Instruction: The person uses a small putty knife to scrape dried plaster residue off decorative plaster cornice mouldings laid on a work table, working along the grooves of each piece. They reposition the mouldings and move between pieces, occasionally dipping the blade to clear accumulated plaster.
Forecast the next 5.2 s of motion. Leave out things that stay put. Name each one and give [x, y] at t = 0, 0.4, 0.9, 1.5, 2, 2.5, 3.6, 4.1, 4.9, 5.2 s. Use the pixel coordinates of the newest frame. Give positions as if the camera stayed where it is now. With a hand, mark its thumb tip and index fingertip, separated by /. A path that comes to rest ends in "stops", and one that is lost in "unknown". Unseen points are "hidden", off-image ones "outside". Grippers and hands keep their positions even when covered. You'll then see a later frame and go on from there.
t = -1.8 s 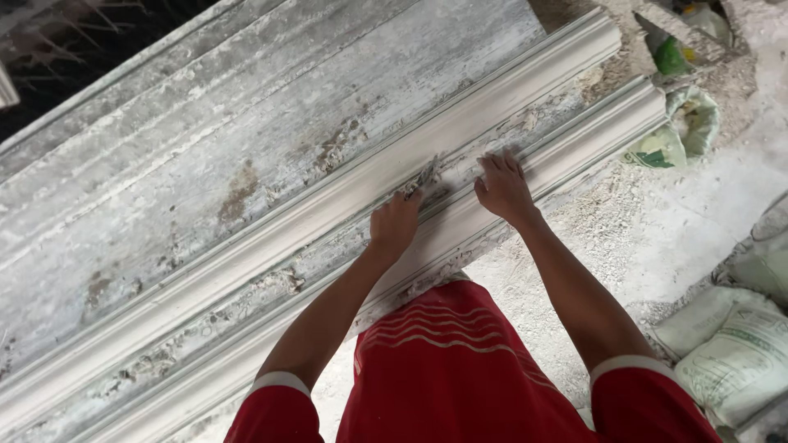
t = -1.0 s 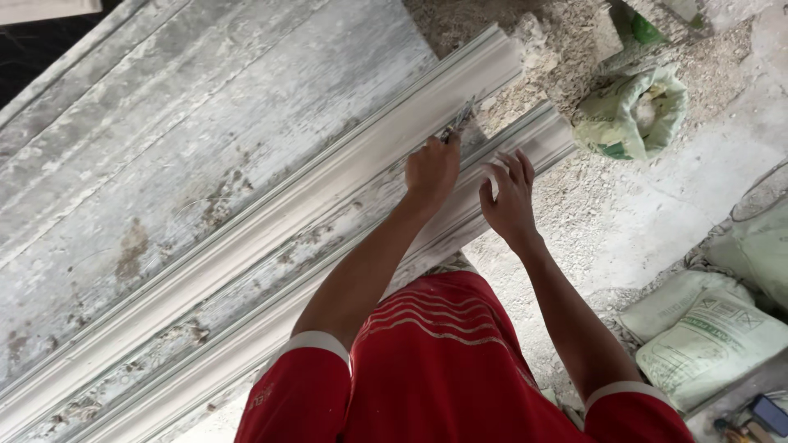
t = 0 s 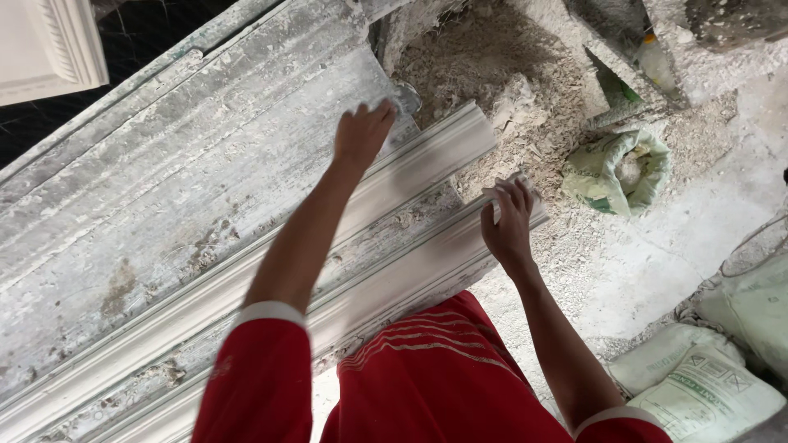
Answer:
small metal putty knife: [394, 106] [381, 110] [306, 161] [258, 367] outside outside outside outside outside outside
left hand: [369, 127]/[395, 99] [377, 126]/[384, 108] [302, 191]/[295, 161] [277, 382]/[255, 374] outside outside outside outside outside outside
right hand: [488, 204]/[488, 192] [475, 211]/[473, 198] [476, 211]/[472, 199] [318, 309]/[304, 307] [214, 418]/[213, 410] outside outside outside outside outside

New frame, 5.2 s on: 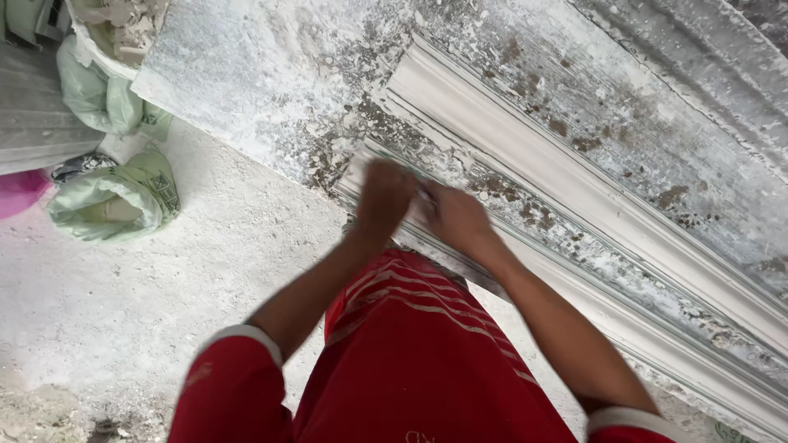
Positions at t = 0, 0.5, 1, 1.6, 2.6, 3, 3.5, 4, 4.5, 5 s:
small metal putty knife: [422, 191] [433, 199] [476, 205] [451, 185] [275, 160] [210, 207] [417, 176] [500, 223] [439, 200] [413, 183]
left hand: [405, 187]/[404, 179] [408, 189]/[405, 178] [393, 187]/[378, 155] [387, 191]/[374, 158] [280, 178]/[263, 151] [221, 221]/[209, 207] [392, 181]/[408, 166] [475, 222]/[496, 216] [410, 195]/[441, 207] [376, 159]/[414, 177]
right hand: [419, 208]/[421, 180] [431, 210]/[434, 189] [477, 224]/[470, 212] [456, 198]/[448, 199] [353, 228]/[347, 216] [469, 264]/[464, 257] [524, 294]/[565, 316] [518, 297]/[560, 323] [512, 291]/[552, 317] [510, 291]/[550, 315]

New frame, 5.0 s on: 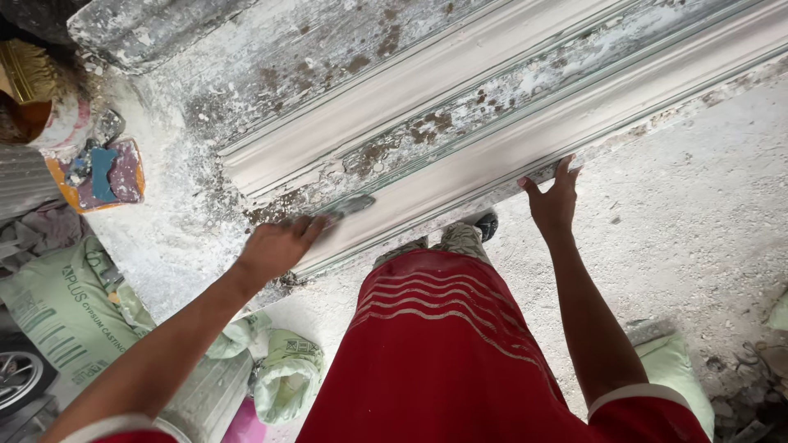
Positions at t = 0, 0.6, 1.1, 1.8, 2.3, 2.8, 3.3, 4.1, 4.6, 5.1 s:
small metal putty knife: [337, 212] [397, 169] [554, 90] [556, 93] [440, 149] [677, 39] [535, 100] [559, 106] [672, 46] outside
left hand: [297, 230]/[330, 209] [387, 187]/[384, 177] [543, 101]/[538, 96] [530, 98]/[538, 86] [396, 169]/[429, 147] [677, 45]/[676, 38] [528, 118]/[513, 112] [525, 130]/[560, 106] [657, 64]/[659, 47] outside
right hand: [514, 176]/[575, 148] [513, 174]/[575, 144] [512, 170]/[574, 138] [505, 174]/[557, 144] [630, 148]/[671, 121] [686, 99]/[739, 81] [693, 74]/[760, 53] [683, 75]/[748, 35] [723, 72]/[755, 38] outside

